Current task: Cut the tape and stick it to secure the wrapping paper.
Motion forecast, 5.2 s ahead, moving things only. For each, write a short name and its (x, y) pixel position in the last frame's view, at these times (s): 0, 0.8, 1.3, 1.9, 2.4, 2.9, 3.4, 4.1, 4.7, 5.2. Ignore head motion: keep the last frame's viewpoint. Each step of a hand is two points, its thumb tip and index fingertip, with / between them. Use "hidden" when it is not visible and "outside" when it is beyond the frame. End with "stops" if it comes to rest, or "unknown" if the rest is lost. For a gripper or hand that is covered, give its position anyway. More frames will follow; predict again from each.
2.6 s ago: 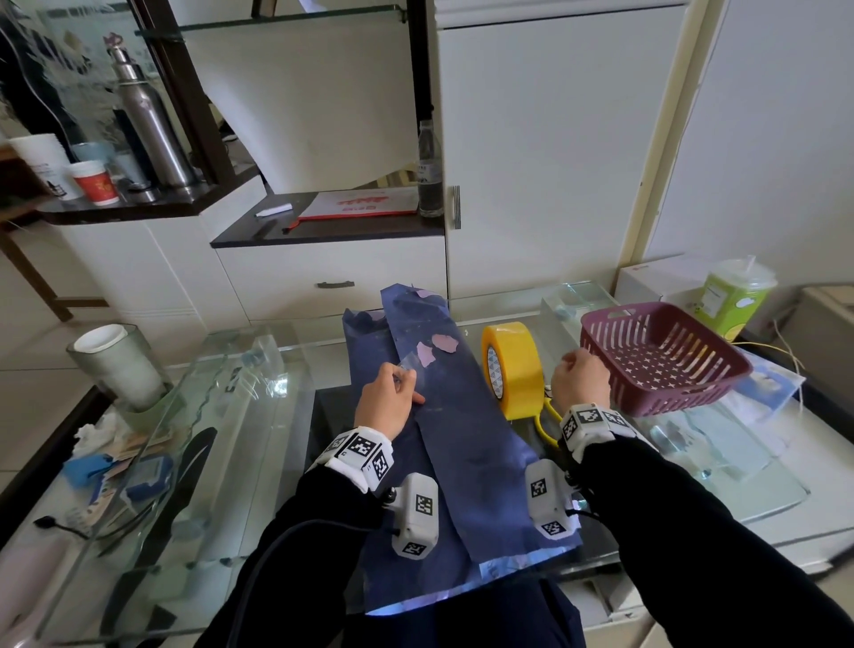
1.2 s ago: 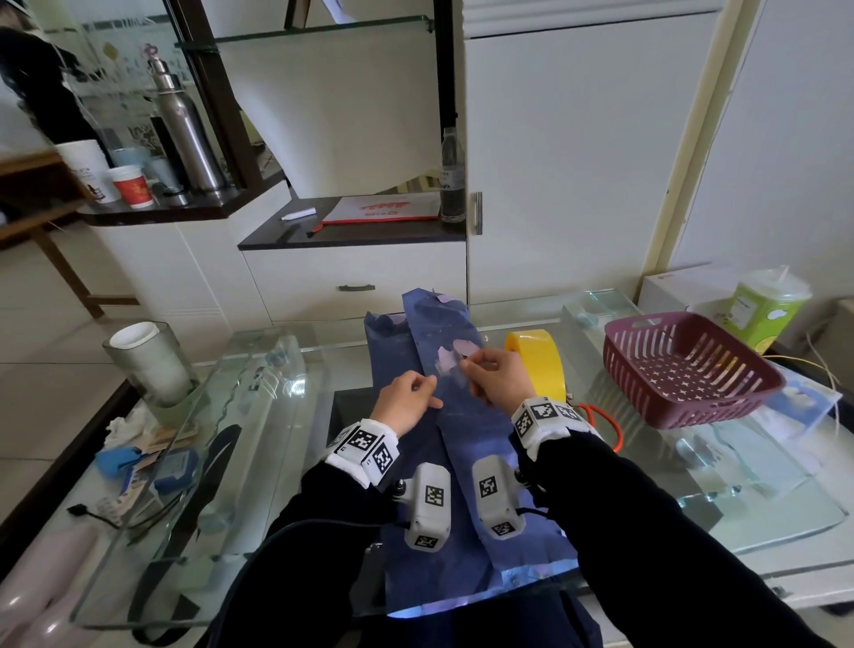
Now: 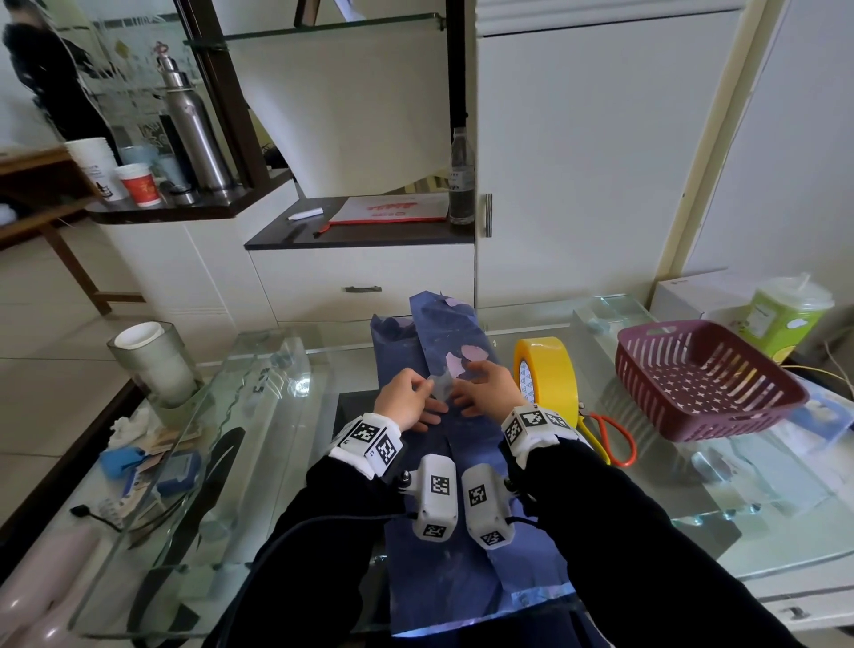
blue paper-wrapped package: (451, 430) (451, 430) (451, 430) (451, 430) (467, 552) (504, 598) (515, 557) (531, 517) (486, 495) (443, 492)
piece of clear tape: (443, 387) (447, 401) (446, 443) (473, 534) (473, 602) (386, 527) stops
left hand: (429, 376)/(427, 388) (434, 385)/(431, 400) (430, 424)/(434, 445) (440, 484)/(441, 485) (435, 537)/(457, 518) (468, 565)/(496, 566) (466, 569)/(445, 531) (481, 579)/(444, 518) (464, 567)/(442, 510) (447, 581)/(463, 536)
right hand: (454, 384)/(464, 369) (458, 392)/(461, 373) (454, 418)/(460, 390) (484, 480)/(479, 447) (482, 529)/(460, 517) (538, 556)/(510, 570) (587, 571)/(550, 541) (586, 589)/(550, 545) (589, 577)/(570, 521) (549, 566)/(541, 514)

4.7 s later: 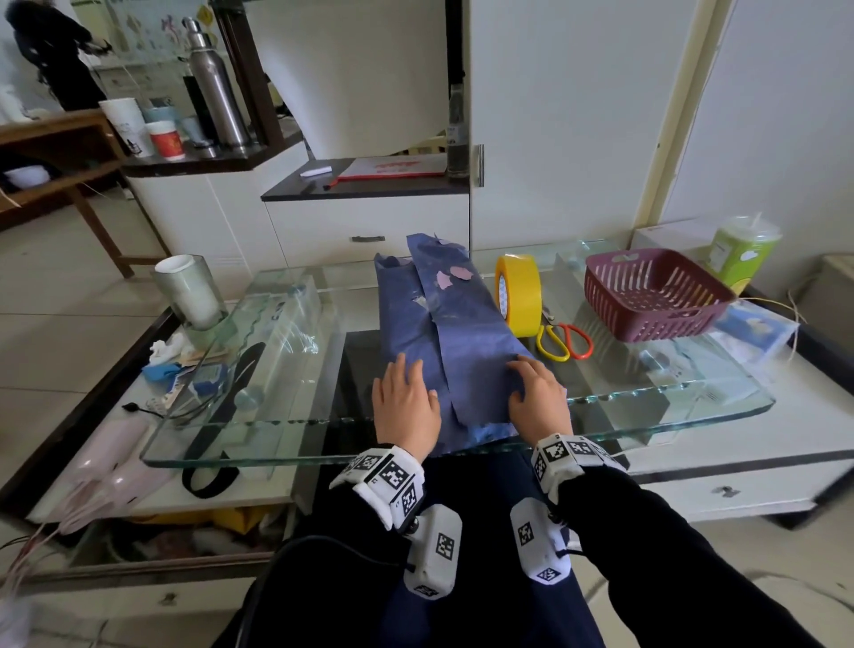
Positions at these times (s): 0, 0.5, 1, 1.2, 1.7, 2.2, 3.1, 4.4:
blue paper-wrapped package: (444, 337) (414, 338) (389, 339) (381, 340) (398, 340) (420, 326) (433, 316) (446, 317)
left hand: (428, 383)/(412, 351) (416, 395)/(429, 372) (402, 399)/(411, 374) (394, 402)/(401, 376) (392, 398)/(405, 366) (407, 402)/(368, 365) (388, 401)/(376, 381) (385, 413)/(406, 362)
right hand: (520, 394)/(510, 363) (493, 390)/(490, 361) (494, 396)/(501, 390) (491, 397)/(493, 396) (490, 398)/(505, 378) (452, 396)/(447, 355) (413, 409)/(402, 343) (456, 391)/(439, 362)

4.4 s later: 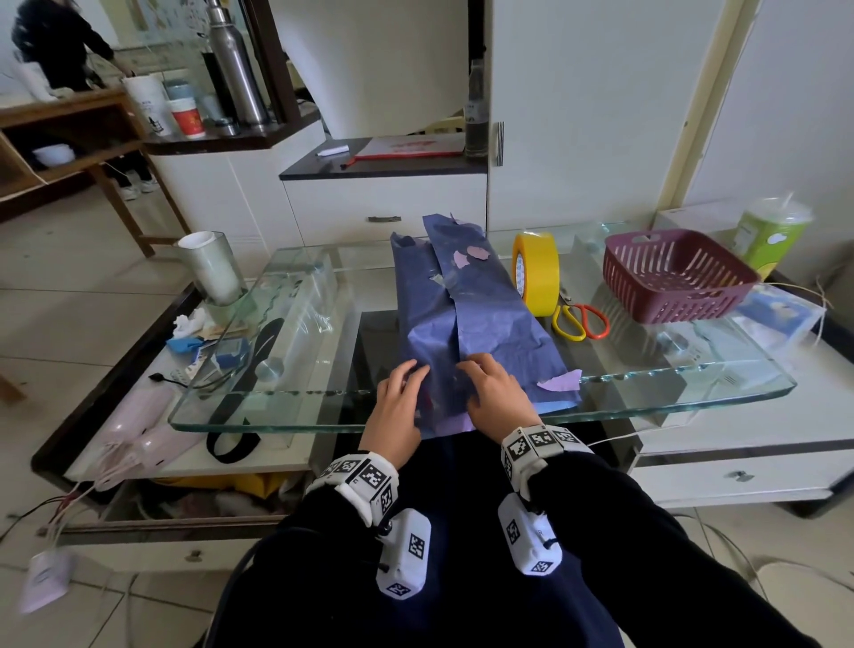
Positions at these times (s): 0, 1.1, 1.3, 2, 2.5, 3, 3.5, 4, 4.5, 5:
blue paper-wrapped package: (466, 318) (464, 313) (464, 312) (473, 306) (468, 314) (454, 320) (447, 323) (478, 307) (508, 303) (500, 298)
left hand: (403, 414)/(424, 363) (430, 377)/(430, 367) (436, 373)/(429, 367) (401, 361)/(390, 352) (431, 400)/(408, 386) (446, 391)/(429, 384) (445, 394)/(438, 386) (468, 372)/(468, 369) (492, 380)/(492, 371) (488, 383)/(494, 370)
right hand: (475, 393)/(457, 363) (436, 404)/(455, 387) (458, 390)/(462, 386) (439, 376)/(451, 389) (462, 388)/(456, 367) (459, 406)/(444, 397) (444, 397)/(444, 396) (476, 389)/(480, 384) (519, 372)/(514, 389) (515, 368)/(515, 374)

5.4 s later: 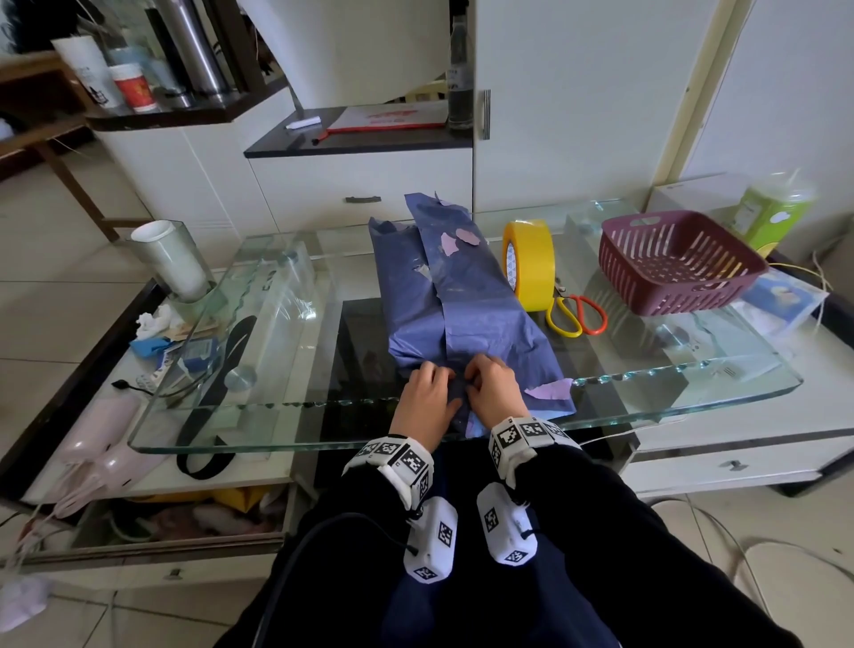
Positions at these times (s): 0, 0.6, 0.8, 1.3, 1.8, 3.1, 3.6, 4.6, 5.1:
blue paper-wrapped package: (451, 299) (413, 315) (392, 319) (378, 321) (382, 311) (366, 296) (369, 295) (404, 308) (393, 321)
left hand: (457, 397)/(449, 372) (424, 401)/(428, 382) (413, 400)/(432, 363) (413, 401)/(429, 357) (415, 393)/(436, 350) (398, 372)/(390, 370) (404, 372)/(395, 363) (445, 394)/(436, 399) (434, 413)/(424, 418)
right hand: (475, 385)/(471, 376) (483, 378)/(473, 369) (484, 379)/(488, 353) (459, 361)/(473, 367) (468, 359)/(472, 358) (400, 390)/(408, 380) (424, 383)/(415, 375) (479, 339)/(478, 337) (476, 349)/(470, 342)

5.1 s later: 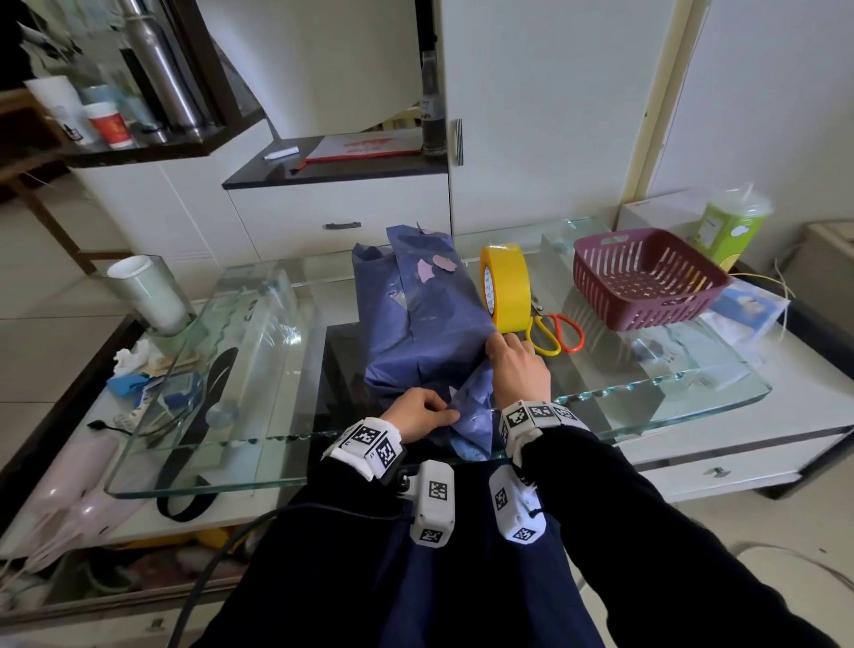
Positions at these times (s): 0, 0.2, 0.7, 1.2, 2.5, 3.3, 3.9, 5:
blue paper-wrapped package: (422, 321) (415, 324) (402, 338) (378, 342) (430, 298) (459, 239) (503, 189) (488, 217)
yellow tape roll: (506, 287) (506, 287) (506, 287) (506, 287) (506, 287) (506, 287) (506, 287) (568, 155)
left hand: (458, 414)/(448, 418) (453, 415)/(442, 419) (436, 425)/(426, 422) (436, 396)/(419, 395) (435, 411)/(440, 404) (468, 388)/(460, 344) (492, 317)/(485, 328) (489, 308)/(490, 299)
right hand: (503, 353)/(496, 346) (492, 352)/(497, 346) (471, 392)/(477, 378) (448, 417)/(451, 398) (470, 416)/(454, 405) (473, 349)/(458, 337) (501, 311)/(491, 301) (554, 254)/(566, 236)

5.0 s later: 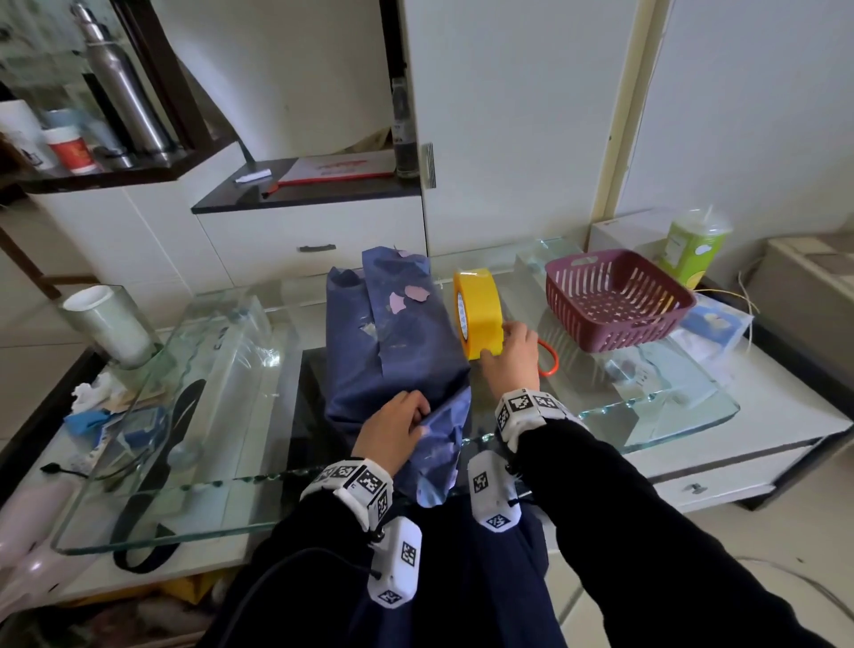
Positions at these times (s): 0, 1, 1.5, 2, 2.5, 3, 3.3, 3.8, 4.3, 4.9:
blue paper-wrapped package: (396, 363) (334, 470) stops
yellow tape roll: (478, 314) (448, 369) (427, 391) (421, 409) (411, 387) stops
scissors with yellow and orange handles: (546, 355) (546, 355) (546, 355) (546, 355) (546, 355) (462, 397) (466, 383) (462, 326) (477, 339) (477, 349)
left hand: (424, 424)/(424, 411) (435, 328)/(428, 305) (417, 334)/(413, 338) (402, 306)/(400, 318) (407, 306)/(401, 312) (400, 287)/(394, 293) (403, 273)/(397, 279) (400, 289)/(396, 294) (408, 298)/(403, 296) (415, 310)/(426, 313)
right hand: (491, 355)/(502, 332) (462, 347)/(461, 356) (421, 378)/(428, 389) (422, 395)/(426, 400) (463, 377)/(443, 390) (479, 403)/(479, 391) (489, 395)/(497, 374) (463, 342)/(480, 341) (458, 347)/(491, 350) (459, 362)/(492, 349)

